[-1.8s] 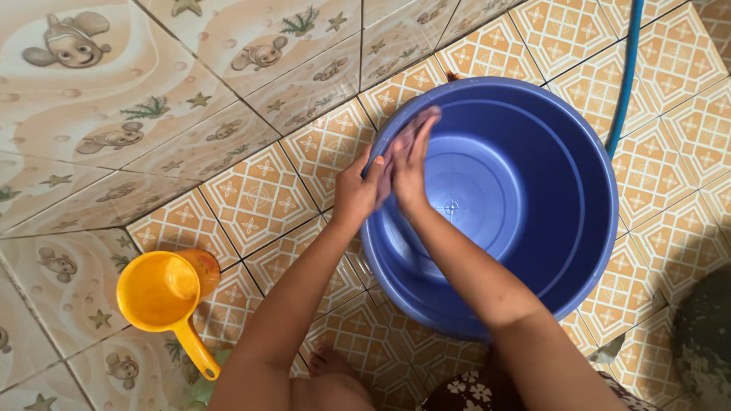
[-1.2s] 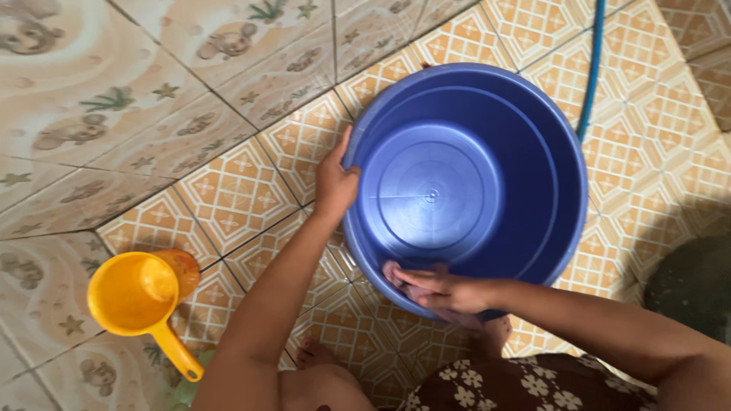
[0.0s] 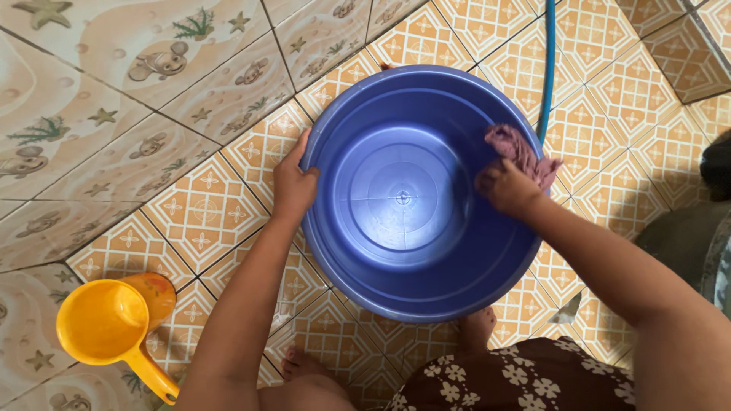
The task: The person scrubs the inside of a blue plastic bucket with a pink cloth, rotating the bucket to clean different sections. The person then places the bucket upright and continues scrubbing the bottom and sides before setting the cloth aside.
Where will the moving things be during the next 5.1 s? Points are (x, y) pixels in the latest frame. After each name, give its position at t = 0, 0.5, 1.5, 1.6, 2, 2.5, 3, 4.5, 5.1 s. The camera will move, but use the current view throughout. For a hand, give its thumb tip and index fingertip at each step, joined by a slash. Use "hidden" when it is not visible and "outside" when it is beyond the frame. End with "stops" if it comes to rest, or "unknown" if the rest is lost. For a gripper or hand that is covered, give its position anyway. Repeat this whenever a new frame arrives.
blue plastic basin: (423, 194) (421, 196) (416, 189) (416, 191) (416, 192) (424, 200) (426, 198) (429, 210) (394, 212)
pink cloth: (520, 156) (419, 284) (517, 140) (518, 104) (526, 138) (447, 279) (323, 235) (485, 163) (489, 204)
left hand: (313, 172)/(306, 127) (310, 170)/(304, 128) (308, 172)/(302, 127) (309, 171)/(303, 125) (311, 171)/(302, 126) (316, 171)/(306, 129) (317, 156)/(307, 134) (321, 169)/(316, 133) (284, 167)/(269, 132)
right hand: (491, 198)/(481, 188) (397, 303)/(380, 281) (506, 180)/(484, 167) (498, 147)/(470, 131) (493, 180)/(480, 162) (423, 300)/(410, 283) (326, 252)/(324, 220) (480, 125)/(489, 95) (485, 163)/(501, 157)

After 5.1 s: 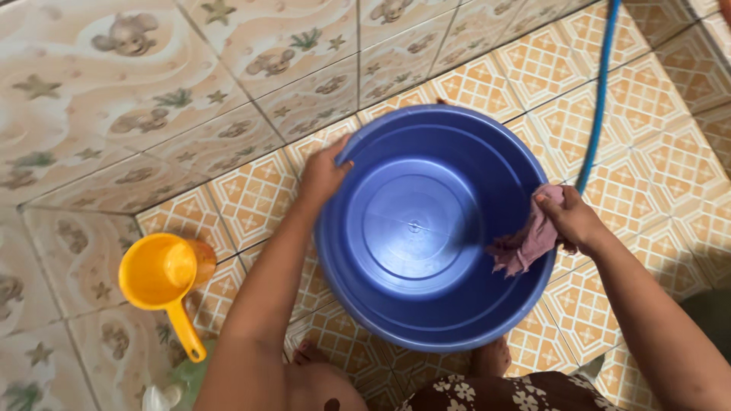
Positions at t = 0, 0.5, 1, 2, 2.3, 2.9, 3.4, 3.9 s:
blue plastic basin: (435, 227) (338, 215) (313, 221) (372, 216) stops
pink cloth: (532, 234) (422, 206) (393, 194) (406, 160) (423, 148) (478, 153) (557, 201) (584, 221)
left hand: (352, 163)/(347, 131) (229, 171)/(214, 142) (197, 191)/(179, 167) (398, 172)/(393, 139) (410, 156)/(419, 138) (480, 148)/(466, 124) (562, 153)/(554, 144) (577, 160)/(574, 149)
right hand: (536, 194)/(550, 193) (419, 167)/(436, 156) (386, 158)/(401, 147) (405, 175)/(419, 135) (423, 164)/(433, 133) (493, 153)/(487, 127) (600, 178)/(573, 153) (632, 194)/(603, 166)

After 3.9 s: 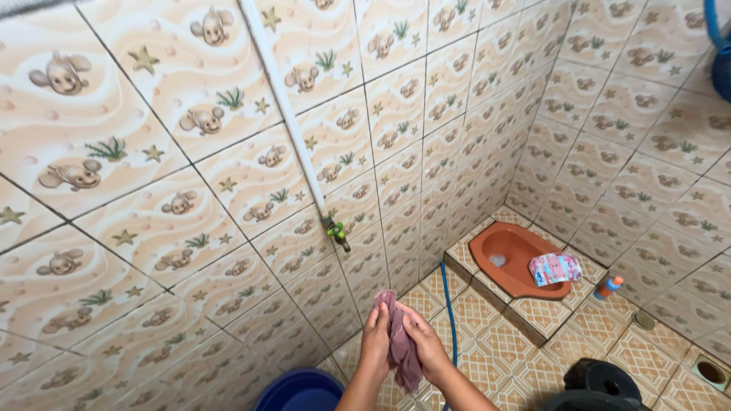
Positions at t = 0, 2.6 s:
pink cloth: (400, 340) (423, 280)
left hand: (382, 304)/(389, 298) (400, 250)/(410, 249)

